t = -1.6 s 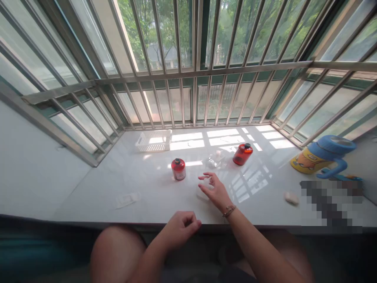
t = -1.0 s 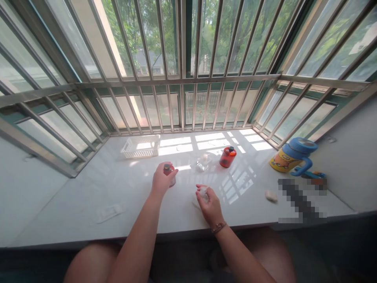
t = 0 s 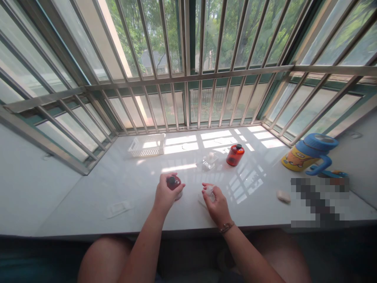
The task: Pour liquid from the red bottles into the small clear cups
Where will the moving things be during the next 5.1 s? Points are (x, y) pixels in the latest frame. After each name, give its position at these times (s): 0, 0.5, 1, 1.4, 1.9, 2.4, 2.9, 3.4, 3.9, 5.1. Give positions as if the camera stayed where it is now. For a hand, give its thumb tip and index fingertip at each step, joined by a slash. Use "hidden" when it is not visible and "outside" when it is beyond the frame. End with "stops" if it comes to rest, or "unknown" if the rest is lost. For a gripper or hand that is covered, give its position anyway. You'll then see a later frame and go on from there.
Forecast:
black bottle cap: (171, 181) (171, 181) (172, 181) (171, 180) (171, 180) (157, 179) (148, 199) stops
left hand: (183, 184)/(174, 178) (182, 184)/(171, 177) (176, 187)/(174, 173) (177, 185)/(169, 177) (174, 185)/(171, 175) (163, 180)/(156, 177) (157, 190)/(152, 180) (165, 191)/(153, 174) (198, 224)/(196, 225) (164, 201)/(164, 202)
right hand: (204, 192)/(204, 189) (204, 192)/(204, 189) (205, 192)/(204, 190) (204, 192)/(204, 190) (204, 192)/(204, 190) (204, 192)/(204, 190) (204, 192)/(208, 185) (204, 192)/(207, 186) (204, 192)/(209, 194) (204, 193)/(211, 195)

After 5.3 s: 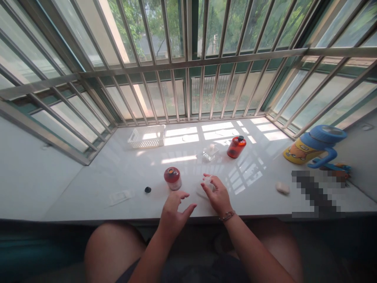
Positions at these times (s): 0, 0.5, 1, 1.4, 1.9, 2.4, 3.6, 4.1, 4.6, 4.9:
small clear cup lid: hidden (206, 183) (206, 182) (207, 182) (207, 182) (207, 181) (204, 179) (159, 182) (130, 193) (130, 193)
left hand: (193, 203)/(188, 196) (211, 195)/(203, 183) (213, 198)/(202, 179) (213, 197)/(203, 181) (213, 198)/(203, 181) (203, 183)/(204, 180) (204, 185)/(203, 178) (157, 185)/(159, 176) (123, 195)/(125, 188) (146, 187)/(142, 176)
right hand: (203, 183)/(204, 183) (199, 192)/(209, 174) (199, 193)/(209, 174) (199, 192)/(208, 174) (199, 192)/(205, 177) stops

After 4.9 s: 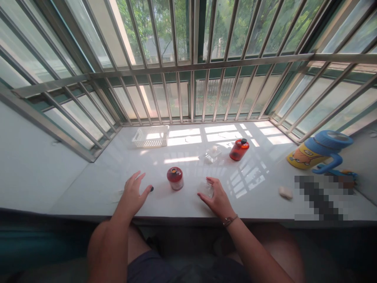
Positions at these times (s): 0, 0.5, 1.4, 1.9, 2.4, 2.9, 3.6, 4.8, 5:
red bottle: (175, 178) (175, 176) (226, 214) (242, 208) (229, 202) (221, 197) (220, 194) stops
small clear plastic cup: (206, 189) (206, 192) (206, 192) (207, 192) (193, 200) (193, 202) stops
left hand: (149, 185)/(145, 174) (184, 180)/(171, 168) (195, 188)/(196, 175) (211, 195)/(204, 177) (198, 209)/(192, 185) (198, 214)/(192, 190) (199, 217)/(191, 191) stops
right hand: (200, 193)/(207, 179) (207, 192)/(213, 176) (213, 227)/(221, 202) (229, 214)/(244, 198) (225, 207)/(232, 189) (222, 201)/(222, 185) (227, 195)/(220, 182) stops

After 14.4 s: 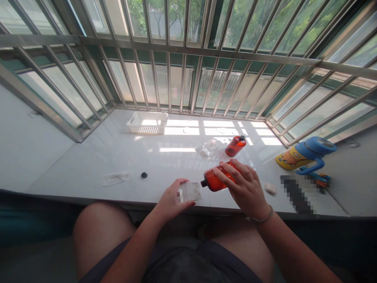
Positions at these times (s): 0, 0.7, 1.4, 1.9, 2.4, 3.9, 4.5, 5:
red bottle: (220, 177) (219, 176) (218, 176) (217, 175) (216, 176) (211, 185) (207, 182) (207, 181)
left hand: (194, 203)/(189, 183) (194, 203)/(189, 182) (194, 203)/(189, 182) (193, 203)/(188, 183) (193, 203)/(188, 183) (188, 197)/(183, 177) (168, 184)/(161, 168) (151, 174)/(146, 167)
right hand: (228, 177)/(215, 171) (227, 176)/(214, 171) (225, 175)/(210, 171) (224, 176)/(209, 173) (222, 176)/(206, 175) (201, 192)/(213, 177) (200, 191)/(212, 175) (207, 190)/(224, 176)

